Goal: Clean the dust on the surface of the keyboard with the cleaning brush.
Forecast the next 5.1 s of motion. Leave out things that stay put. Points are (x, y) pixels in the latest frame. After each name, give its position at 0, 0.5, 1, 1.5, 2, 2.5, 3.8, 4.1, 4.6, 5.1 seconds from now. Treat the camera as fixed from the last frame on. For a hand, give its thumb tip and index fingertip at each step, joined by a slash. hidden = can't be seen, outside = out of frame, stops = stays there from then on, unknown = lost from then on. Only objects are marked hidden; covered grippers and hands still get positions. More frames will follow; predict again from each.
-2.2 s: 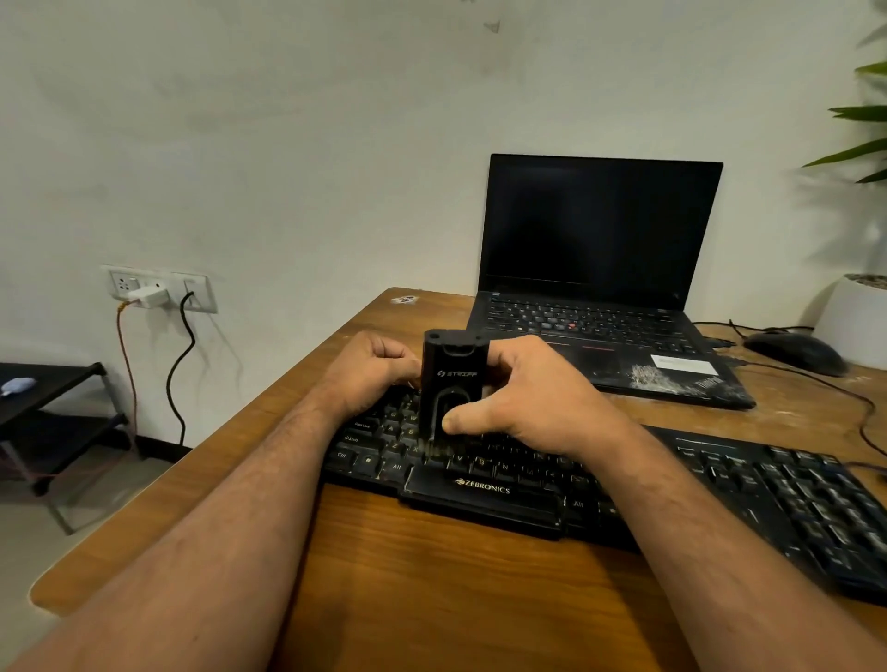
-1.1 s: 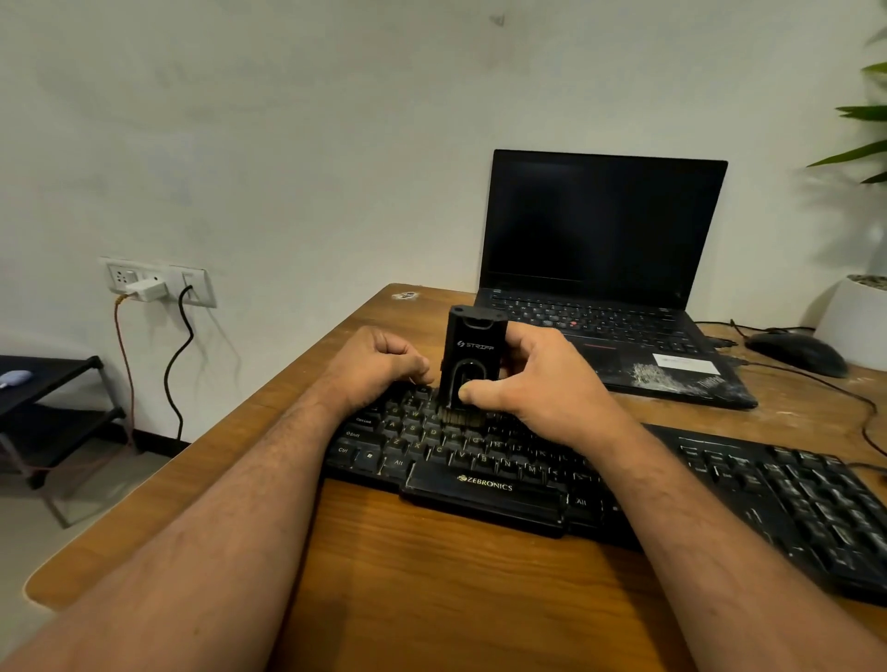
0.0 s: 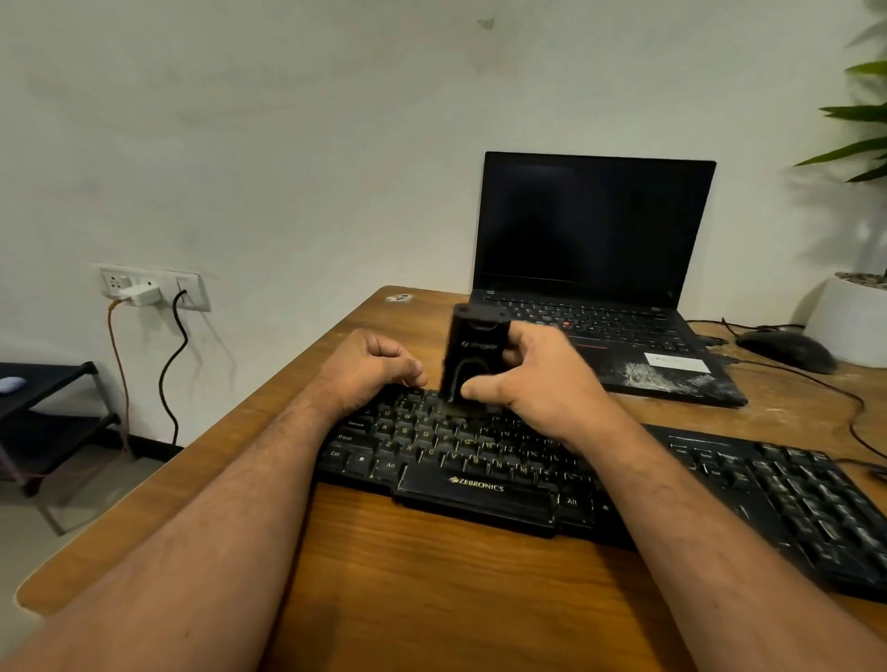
black cleaning brush: (474, 358) (453, 365) (429, 378) (444, 390) (428, 406) (464, 379) (444, 395) (454, 383) stops
right hand: (464, 393)/(463, 339) (442, 396)/(440, 349) (424, 408)/(419, 364) (439, 431)/(426, 380) (424, 442)/(412, 389) (449, 408)/(448, 362) (436, 433)/(423, 380) (441, 419)/(436, 368) stops

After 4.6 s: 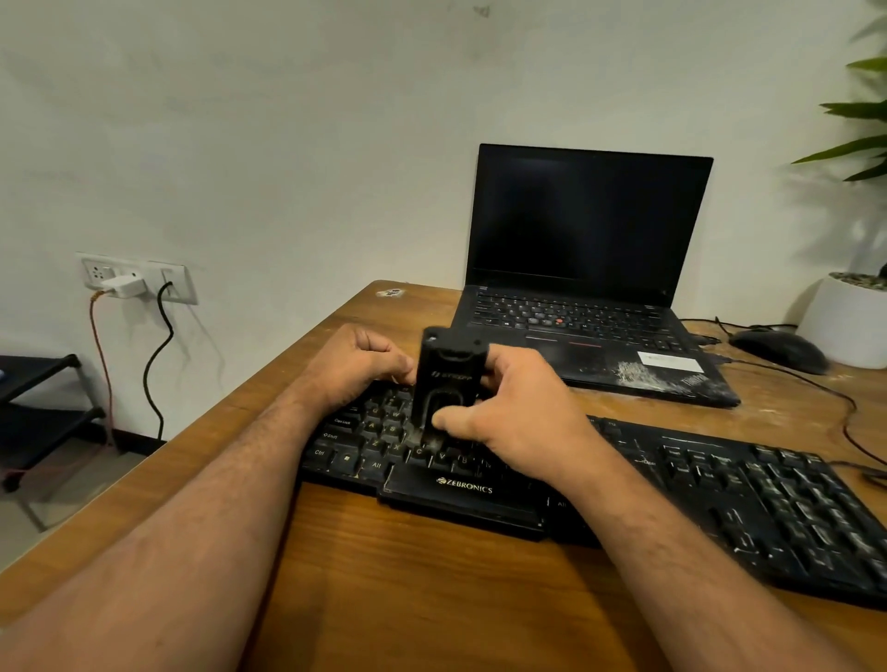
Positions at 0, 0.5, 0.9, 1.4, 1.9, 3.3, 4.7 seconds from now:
black cleaning brush: (448, 385) (443, 387) (474, 361) (476, 369) (499, 359) (448, 389) (523, 353)
left hand: (419, 365)/(412, 379) (418, 364)/(414, 378) (412, 366)/(413, 379) (407, 372)/(431, 385) (384, 368)/(429, 383) (401, 364)/(414, 396) (396, 369)/(440, 386)
right hand: (433, 419)/(431, 365) (429, 421)/(429, 370) (458, 387)/(466, 343) (464, 395)/(466, 350) (487, 385)/(495, 345) (439, 422)/(434, 372) (507, 383)/(514, 344)

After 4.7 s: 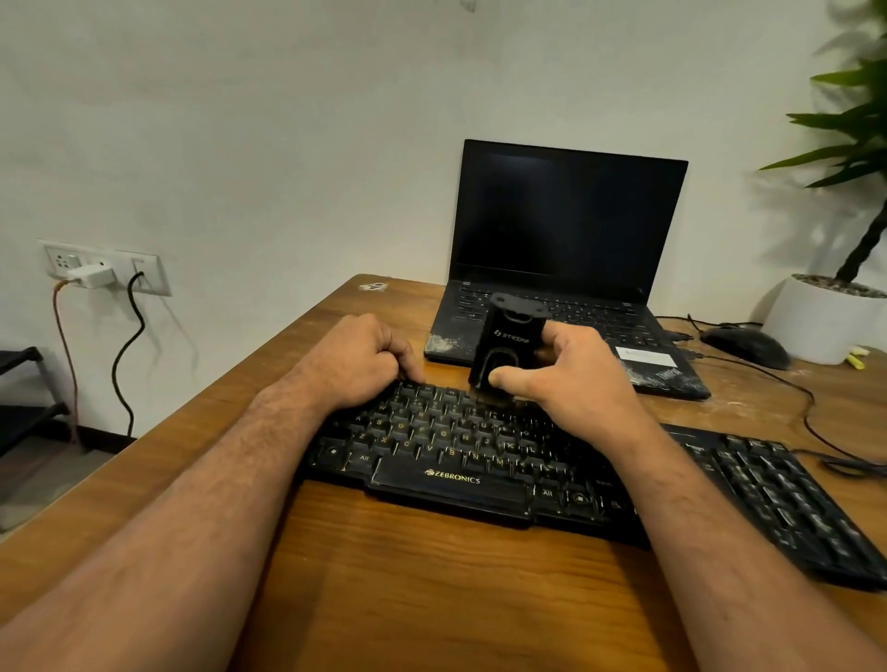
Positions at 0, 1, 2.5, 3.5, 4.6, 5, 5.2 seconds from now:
black cleaning brush: (507, 346) (574, 361) (407, 383) (442, 380) (451, 374) (461, 362) (448, 373)
left hand: (380, 362)/(425, 379) (387, 367)/(433, 380) (396, 360)/(389, 374) (392, 359)/(432, 388) (386, 363)/(427, 390) (384, 362)/(429, 384) (391, 360)/(433, 397)
right hand: (491, 376)/(498, 337) (559, 383)/(563, 350) (403, 413)/(395, 362) (434, 417)/(426, 367) (439, 411)/(436, 363) (446, 391)/(452, 344) (433, 404)/(440, 366)

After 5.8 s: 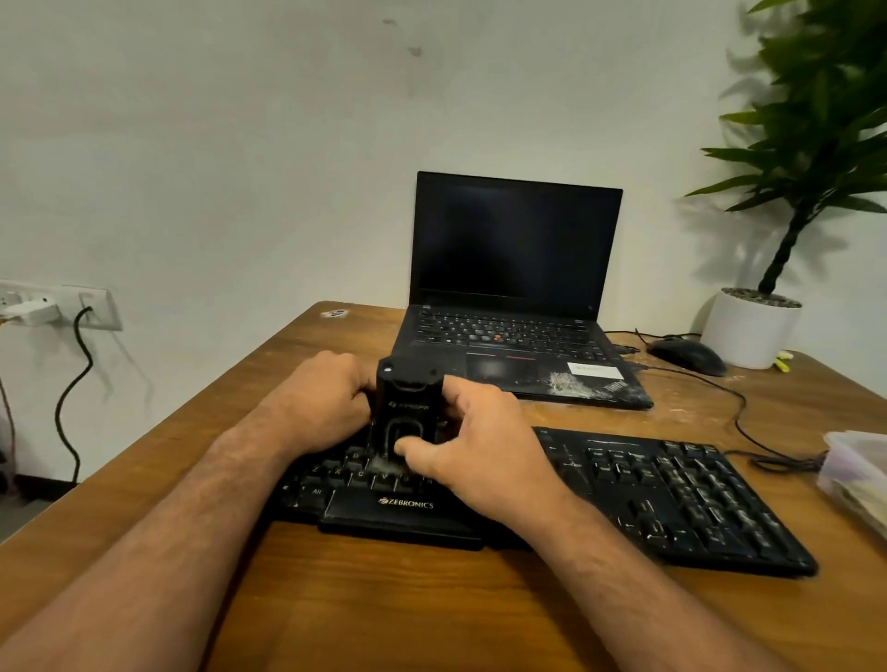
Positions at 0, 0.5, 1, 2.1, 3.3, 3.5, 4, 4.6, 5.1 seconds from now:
black cleaning brush: (406, 414) (408, 409) (429, 394) (425, 403) (454, 379) (468, 374) (497, 373) (535, 376) (481, 386)
left hand: (363, 392)/(388, 421) (372, 406)/(378, 416) (389, 410)/(410, 416) (366, 399)/(397, 423) (365, 396)/(414, 407) stops
right hand: (397, 439)/(401, 397) (399, 438)/(399, 391) (415, 426)/(413, 381) (410, 439)/(407, 386) (443, 407)/(445, 362) (455, 397)/(460, 356) (482, 395)/(488, 360) (521, 404)/(525, 363) (470, 414)/(475, 363)

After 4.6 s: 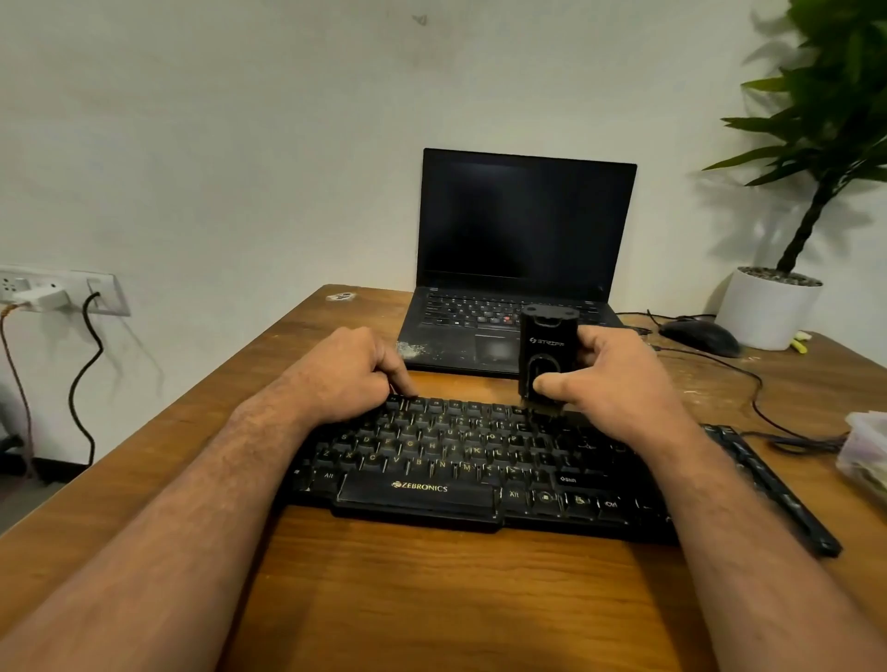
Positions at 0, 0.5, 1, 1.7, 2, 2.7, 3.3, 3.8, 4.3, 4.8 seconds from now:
black cleaning brush: (547, 356) (491, 366) (452, 366) (403, 404) (413, 391) (448, 367) (439, 381) (416, 400) (466, 420) (450, 371)
left hand: (375, 377)/(423, 388) (375, 374)/(423, 389) (377, 378)/(411, 397) (386, 376)/(373, 387) (391, 381)/(391, 401) (383, 380)/(420, 397) (386, 381)/(408, 403) (393, 382)/(381, 394) (384, 382)/(414, 402) (384, 382)/(422, 392)
right hand: (532, 385)/(537, 343) (481, 394)/(485, 343) (439, 408)/(437, 355) (397, 440)/(388, 385) (398, 426)/(393, 378) (432, 400)/(428, 356) (428, 420)/(420, 369) (400, 445)/(391, 389) (466, 473)/(437, 419) (429, 409)/(438, 364)

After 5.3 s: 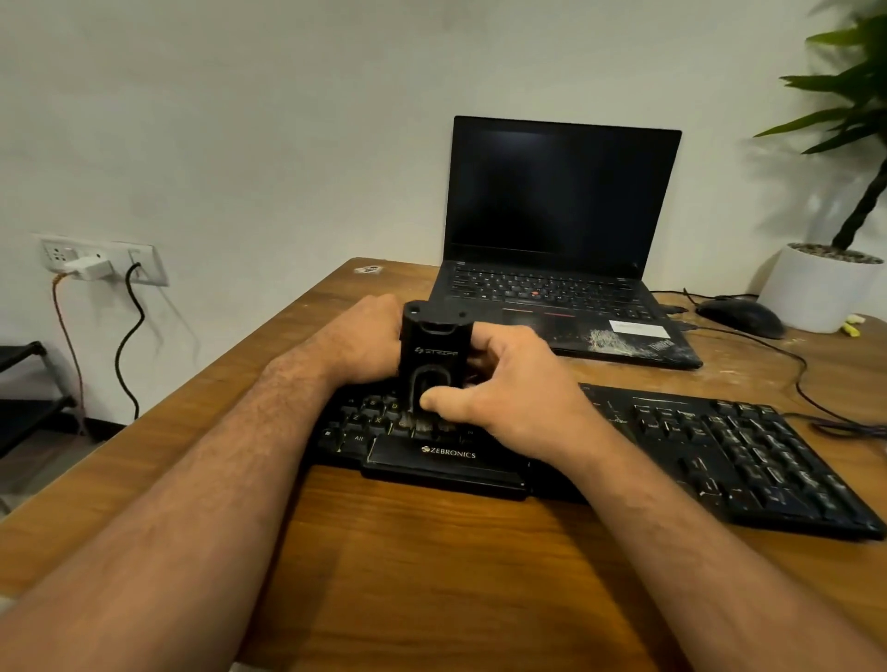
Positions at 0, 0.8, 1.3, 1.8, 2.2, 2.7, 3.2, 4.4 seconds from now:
black cleaning brush: (434, 363) (473, 354) (493, 337) (494, 338) (487, 374) (498, 399) (508, 337) (529, 352)
left hand: (415, 347)/(408, 355) (413, 354)/(442, 367) (398, 346)/(438, 356) (400, 348)/(441, 360) (399, 348)/(438, 362) (422, 356)/(461, 367) (411, 355)/(461, 363) (407, 348)/(459, 360)
right hand: (425, 399)/(424, 354) (460, 390)/(455, 336) (472, 367)/(476, 317) (478, 378)/(475, 328) (483, 416)/(466, 360) (515, 443)/(477, 389) (485, 374)/(494, 327) (514, 390)/(511, 345)

